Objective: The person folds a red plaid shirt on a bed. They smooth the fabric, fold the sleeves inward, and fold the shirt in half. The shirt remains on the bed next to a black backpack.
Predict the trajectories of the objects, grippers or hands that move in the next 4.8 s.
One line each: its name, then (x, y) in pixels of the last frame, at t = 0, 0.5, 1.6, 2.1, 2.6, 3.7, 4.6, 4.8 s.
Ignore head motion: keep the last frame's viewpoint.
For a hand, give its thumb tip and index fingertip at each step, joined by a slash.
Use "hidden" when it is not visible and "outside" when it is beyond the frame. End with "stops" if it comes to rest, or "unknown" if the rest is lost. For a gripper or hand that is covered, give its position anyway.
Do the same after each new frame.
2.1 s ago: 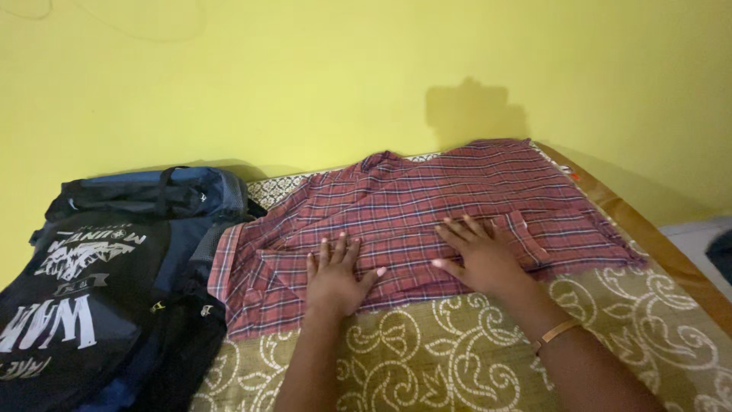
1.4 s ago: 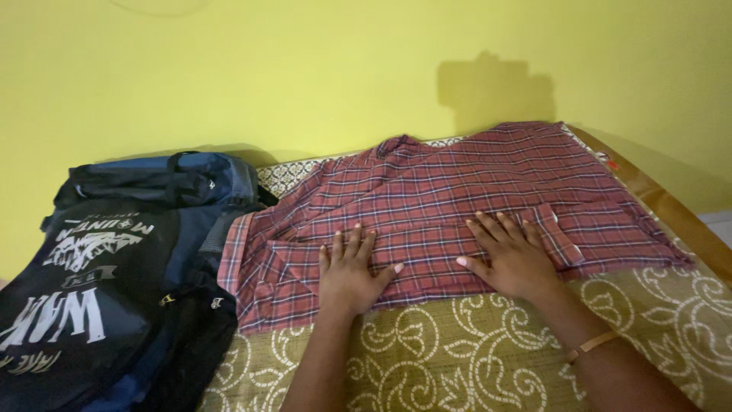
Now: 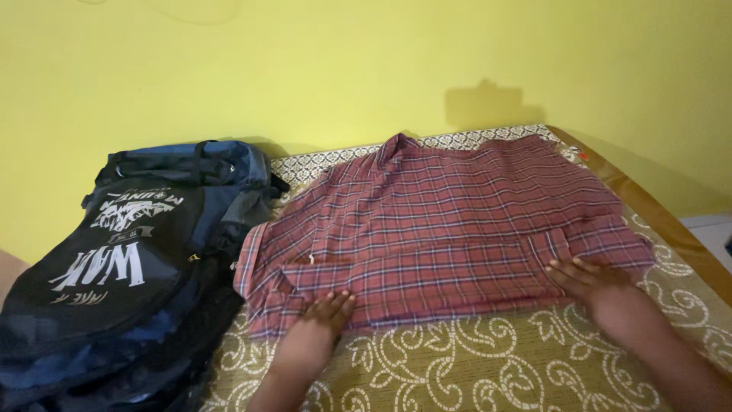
red plaid shirt: (435, 232) (420, 232) (428, 218) stops
left hand: (334, 326)/(352, 294) (391, 291)/(383, 260) (452, 269)/(442, 234) (454, 268)/(442, 234) (455, 266)/(442, 232) (453, 268)/(441, 234) stops
right hand: (587, 296)/(546, 266) (610, 268)/(590, 237) (598, 270)/(564, 234) (651, 238)/(647, 215) (639, 243)/(662, 243) (621, 249)/(613, 242) (629, 216)/(635, 206) (643, 196)/(642, 187)

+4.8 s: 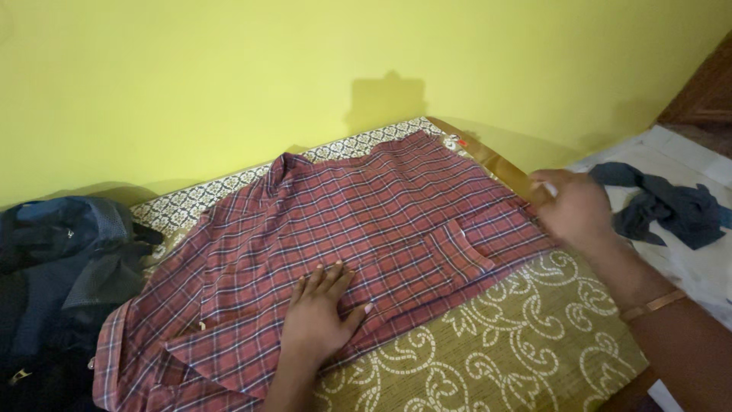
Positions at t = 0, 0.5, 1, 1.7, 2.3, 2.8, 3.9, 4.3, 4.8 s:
red plaid shirt: (334, 254) (352, 255) (352, 255) (352, 255) (352, 255) (363, 251) (378, 286) (360, 289) (367, 286)
left hand: (364, 308)/(349, 265) (374, 308)/(353, 273) (373, 320)/(354, 282) (245, 340)/(223, 314) (242, 289)/(218, 296) (259, 203)/(242, 188) (282, 298)/(270, 286) (343, 244)/(331, 246) (235, 253)/(244, 260)
right hand: (529, 190)/(526, 180) (462, 237)/(466, 203) (362, 267)/(363, 225) (361, 275)/(371, 236) (365, 256)/(366, 230) (385, 168)/(374, 152) (440, 249)/(432, 231) stops

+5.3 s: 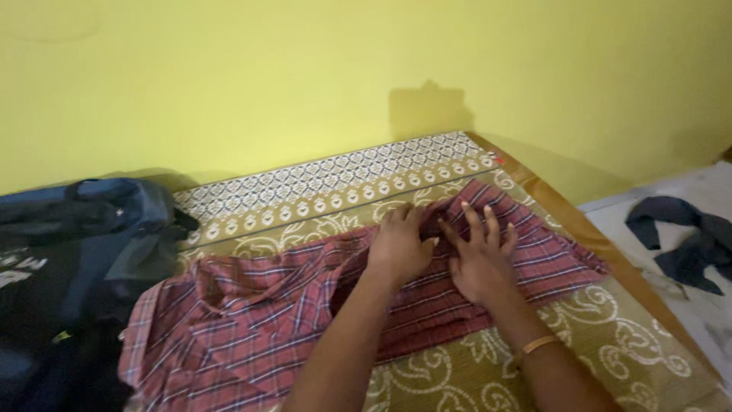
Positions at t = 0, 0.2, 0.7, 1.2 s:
red plaid shirt: (360, 295) (356, 293) (345, 295) (381, 301)
left hand: (432, 241)/(418, 205) (439, 230)/(430, 199) (409, 178)/(413, 174) (214, 324)/(231, 337)
right hand: (452, 258)/(445, 221) (447, 252)/(453, 230) (439, 249)/(463, 221) (443, 256)/(463, 225)

